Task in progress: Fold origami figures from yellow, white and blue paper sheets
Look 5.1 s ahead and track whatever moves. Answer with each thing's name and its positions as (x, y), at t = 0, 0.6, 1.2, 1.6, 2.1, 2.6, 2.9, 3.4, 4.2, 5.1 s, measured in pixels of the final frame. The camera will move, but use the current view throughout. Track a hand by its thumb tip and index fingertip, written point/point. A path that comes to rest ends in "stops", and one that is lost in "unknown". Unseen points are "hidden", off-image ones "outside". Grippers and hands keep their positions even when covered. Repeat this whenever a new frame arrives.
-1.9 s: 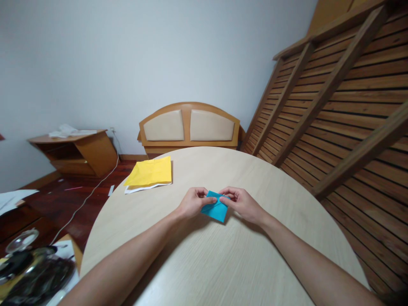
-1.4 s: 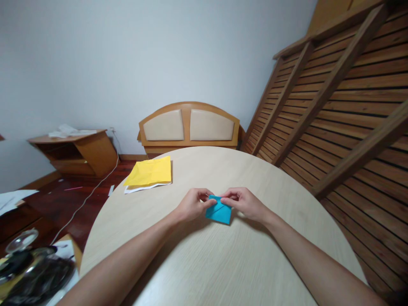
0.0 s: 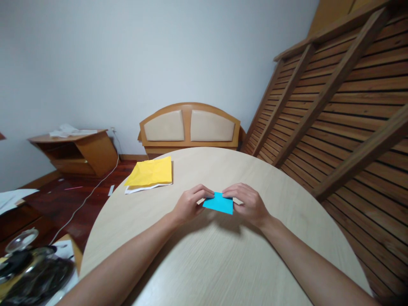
blue folded origami paper: (219, 203) (220, 199) (218, 194) (217, 190) (216, 189) (214, 193) (214, 197) (214, 199) (220, 209) (221, 198)
left hand: (207, 201)/(214, 200) (209, 201)/(215, 200) (210, 201)/(212, 200) (211, 198)/(211, 200) (214, 193)/(212, 181) (216, 191)/(215, 190) (217, 192)/(212, 192) (217, 195)/(214, 195) (223, 201)/(216, 205) (221, 195)/(216, 199)
right hand: (228, 198)/(221, 199) (230, 197)/(225, 197) (228, 196)/(224, 195) (224, 198)/(223, 196) (223, 196)/(226, 197) (220, 196)/(218, 191) (220, 197)/(218, 191) (220, 197)/(220, 193) (222, 192)/(220, 187) (220, 194)/(217, 189)

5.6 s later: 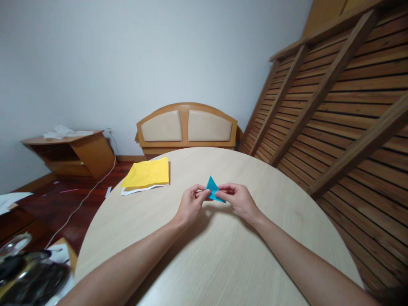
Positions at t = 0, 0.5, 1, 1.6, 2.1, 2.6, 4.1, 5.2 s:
blue folded origami paper: (214, 191) (211, 189) (209, 187) (209, 187) (215, 195) (216, 198) (208, 199) (215, 195)
left hand: (214, 189)/(210, 193) (212, 187)/(209, 190) (211, 187)/(208, 189) (210, 186)/(207, 189) (215, 192)/(211, 195) (217, 196)/(213, 199) (214, 193)/(209, 192) (217, 198)/(217, 186)
right hand: (214, 194)/(215, 190) (214, 193)/(214, 194) (215, 191)/(217, 196) (216, 194)/(214, 194) (219, 194)/(216, 193) (218, 195)/(218, 200) (215, 199)/(211, 198) (215, 198)/(214, 188)

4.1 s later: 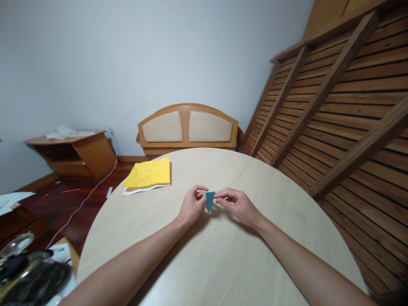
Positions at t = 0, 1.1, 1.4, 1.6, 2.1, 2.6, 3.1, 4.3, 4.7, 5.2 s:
blue folded origami paper: (209, 200) (216, 195) stops
left hand: (214, 194)/(210, 192) (218, 198)/(218, 187) (219, 201)/(217, 186) (218, 200)/(217, 185) (217, 199)/(217, 184) (215, 199)/(217, 184) (213, 198)/(217, 184) (209, 196)/(217, 186) (210, 194)/(216, 185) (215, 197)/(215, 185)
right hand: (216, 200)/(212, 198) (216, 199)/(215, 189) (216, 200)/(215, 188) (217, 200)/(215, 188) (214, 199)/(215, 187) (215, 199)/(215, 186) (217, 199)/(214, 187) (223, 196)/(214, 189) (223, 194)/(213, 189) (220, 196)/(213, 188)

